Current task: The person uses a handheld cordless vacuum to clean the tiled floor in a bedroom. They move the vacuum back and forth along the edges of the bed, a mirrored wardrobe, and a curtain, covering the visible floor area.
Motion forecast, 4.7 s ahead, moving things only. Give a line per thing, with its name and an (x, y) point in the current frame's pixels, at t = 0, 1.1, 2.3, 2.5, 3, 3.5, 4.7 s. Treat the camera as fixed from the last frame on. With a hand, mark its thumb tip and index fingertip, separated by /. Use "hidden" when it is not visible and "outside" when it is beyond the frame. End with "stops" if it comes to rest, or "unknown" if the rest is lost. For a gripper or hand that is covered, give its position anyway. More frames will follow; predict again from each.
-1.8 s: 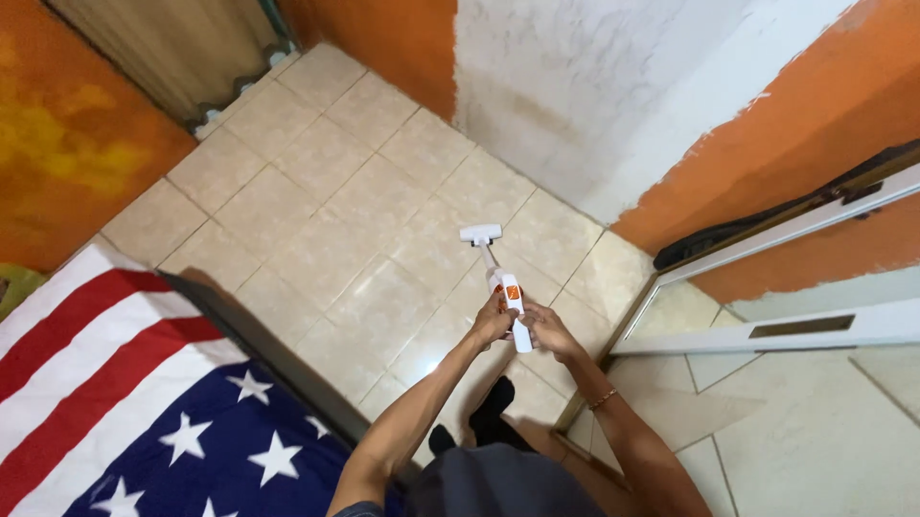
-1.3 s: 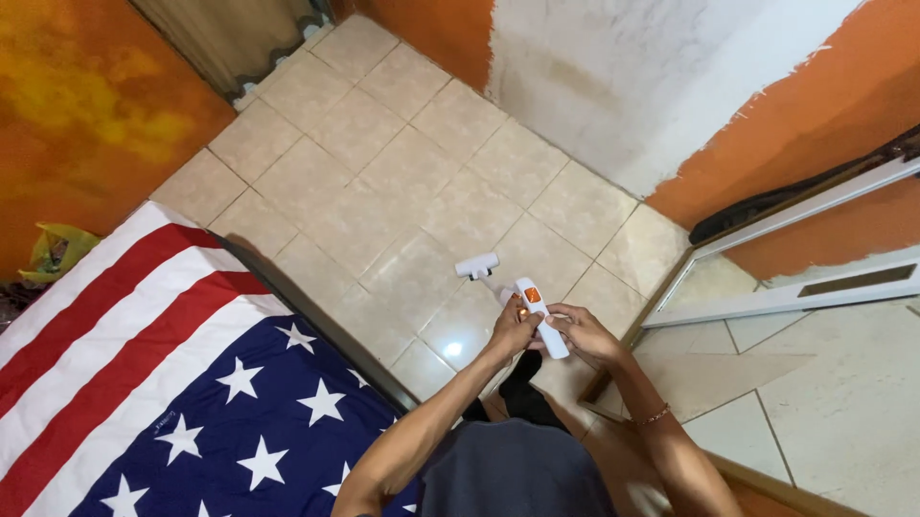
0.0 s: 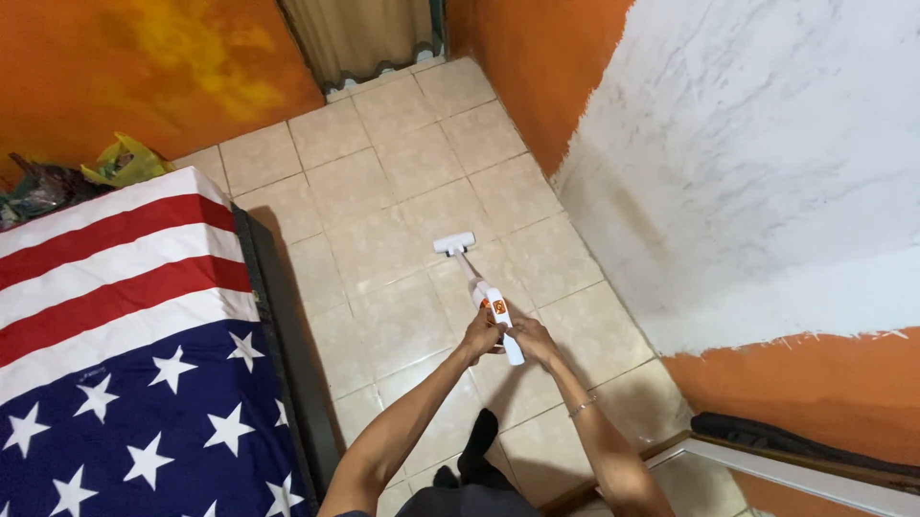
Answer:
white cordless stick vacuum: (484, 293) (485, 336) (555, 299) (568, 334) (578, 330) (592, 240) (671, 293)
left hand: (505, 324)/(500, 314) (497, 372)/(495, 356) (577, 322)/(568, 317) (589, 362)/(581, 356) (598, 354)/(586, 350) (615, 258)/(603, 259) (697, 318)/(680, 307)
right hand: (504, 331)/(502, 328) (488, 382)/(492, 381) (574, 332)/(578, 337) (588, 375)/(591, 379) (598, 364)/(597, 368) (613, 270)/(607, 271) (695, 326)/(691, 327)

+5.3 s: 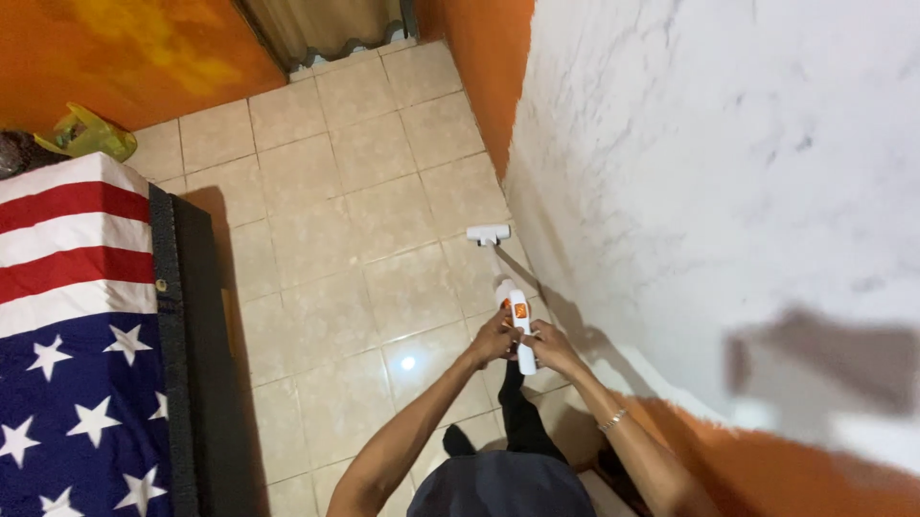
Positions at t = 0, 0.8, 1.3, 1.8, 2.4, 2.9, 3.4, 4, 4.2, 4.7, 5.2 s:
white cordless stick vacuum: (512, 294) (550, 179) (514, 131) (480, 62) (495, 87) (498, 129) (461, 68) (440, 29) (449, 34) (480, 90) (478, 91)
left hand: (523, 328)/(519, 314) (566, 201)/(559, 201) (527, 141)/(525, 145) (491, 80)/(489, 87) (509, 92)/(505, 99) (514, 142)/(509, 146) (475, 82)/(473, 85) (449, 42)/(449, 45) (464, 48)/(464, 52) (495, 101)/(492, 105) (487, 103)/(485, 106)
right hand: (518, 337)/(522, 335) (565, 204)/(559, 210) (526, 155)/(527, 161) (481, 73)/(488, 82) (506, 101)/(509, 113) (511, 150)/(508, 158) (471, 89)/(471, 97) (445, 45)/(448, 54) (457, 50)/(462, 60) (493, 109)/(495, 118) (488, 110)/(490, 118)

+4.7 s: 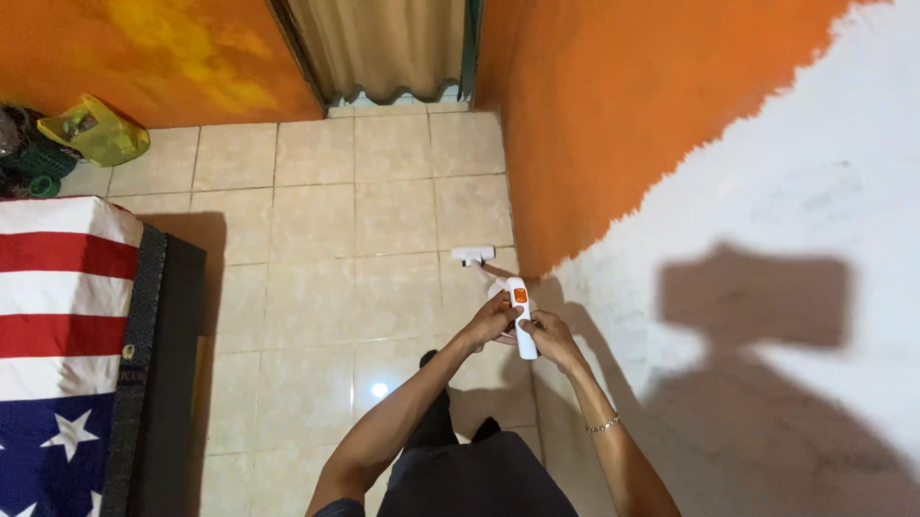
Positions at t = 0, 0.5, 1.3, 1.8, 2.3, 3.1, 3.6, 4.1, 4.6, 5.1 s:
white cordless stick vacuum: (510, 286) (508, 272) (527, 150) (548, 212) (561, 260) (539, 127) (535, 120) (521, 202) (503, 227) (478, 159)
left hand: (526, 308)/(522, 300) (515, 292)/(513, 286) (535, 169)/(531, 167) (560, 229)/(556, 227) (572, 278)/(565, 275) (548, 143)/(542, 146) (545, 136)/(538, 134) (534, 222)/(528, 219) (519, 246)/(509, 239) (488, 176)/(485, 173)
right hand: (521, 322)/(521, 325) (514, 305)/(515, 307) (530, 170)/(530, 180) (552, 237)/(555, 245) (572, 295)/(567, 293) (545, 149)/(543, 157) (537, 141)/(538, 148) (528, 228)/(526, 232) (513, 258)/(512, 260) (484, 187)/(485, 191)

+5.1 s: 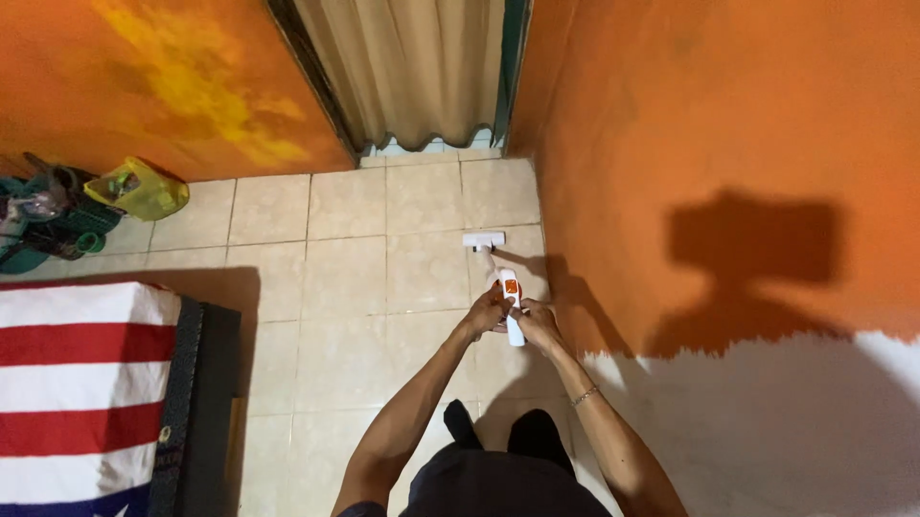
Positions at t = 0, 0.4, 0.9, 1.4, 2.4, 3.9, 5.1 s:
white cordless stick vacuum: (503, 276) (503, 220) (513, 150) (530, 175) (549, 182) (498, 300) (402, 164)
left hand: (515, 298)/(511, 289) (509, 237)/(506, 237) (521, 167)/(517, 165) (539, 195)/(537, 191) (557, 203)/(551, 203) (516, 323)/(511, 318) (417, 181)/(417, 184)
right hand: (510, 310)/(511, 310) (508, 251)/(507, 251) (518, 174)/(516, 180) (535, 198)/(540, 207) (549, 208)/(555, 212) (512, 330)/(512, 330) (418, 186)/(416, 188)

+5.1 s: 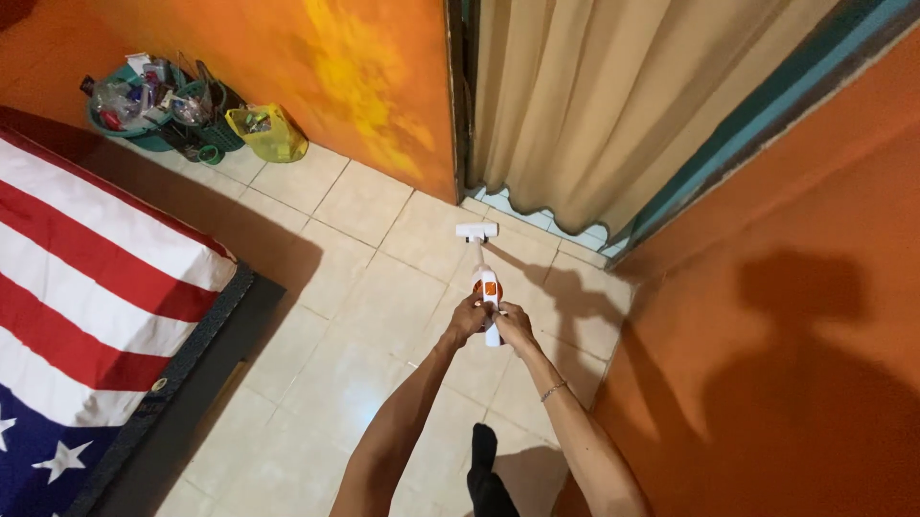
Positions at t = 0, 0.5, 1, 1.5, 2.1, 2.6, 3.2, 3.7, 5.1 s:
white cordless stick vacuum: (486, 277) (494, 288) (495, 422) (484, 469) (506, 266) (510, 262) (455, 387) (427, 408) (438, 237)
left hand: (493, 302)/(492, 299) (502, 313)/(502, 312) (502, 452)/(502, 445) (492, 503)/(491, 496) (512, 291)/(508, 292) (518, 284)/(514, 284) (475, 404)/(473, 400) (447, 431)/(444, 422) (455, 249)/(454, 252)
right hand: (490, 314)/(488, 309) (500, 326)/(500, 324) (498, 473)/(498, 466) outside/(489, 510) (514, 301)/(510, 299) (515, 289)/(509, 291) (469, 420)/(470, 417) (447, 442)/(446, 435) (460, 257)/(457, 260)

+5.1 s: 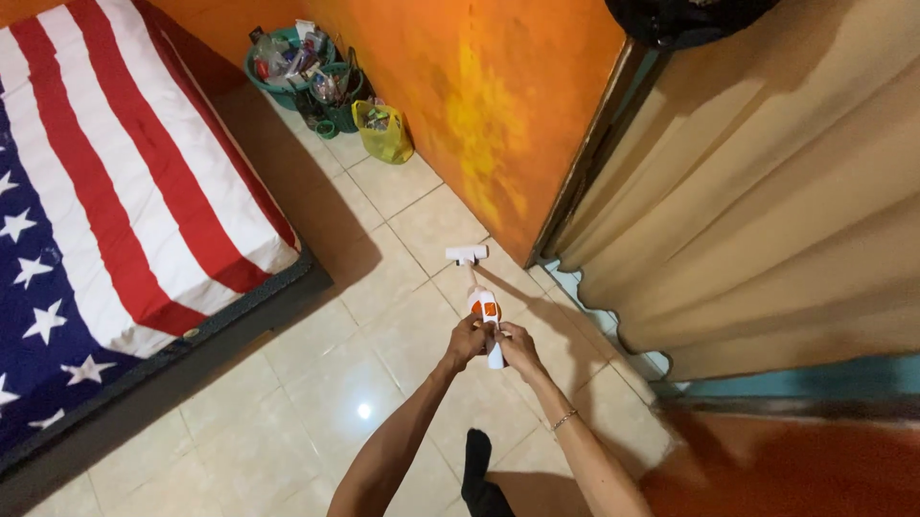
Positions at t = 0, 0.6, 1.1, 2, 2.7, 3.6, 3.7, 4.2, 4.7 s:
white cordless stick vacuum: (482, 299) (454, 422) (454, 424) (516, 320) (531, 418) (534, 298) (535, 297) (535, 344) (497, 370)
left hand: (492, 320)/(491, 320) (468, 452)/(469, 442) (467, 452)/(468, 444) (533, 337)/(527, 336) (554, 432)/(549, 426) (557, 311)/(548, 311) (558, 309)/(548, 308) (560, 353)/(551, 353) (523, 377)/(515, 375)
right hand: (494, 329)/(490, 328) (461, 468)/(466, 462) (461, 469)/(464, 460) (537, 346)/(532, 348) (547, 461)/(548, 458) (556, 317)/(551, 320) (556, 314)/(551, 320) (565, 360)/(560, 366) (528, 387)/(524, 390)

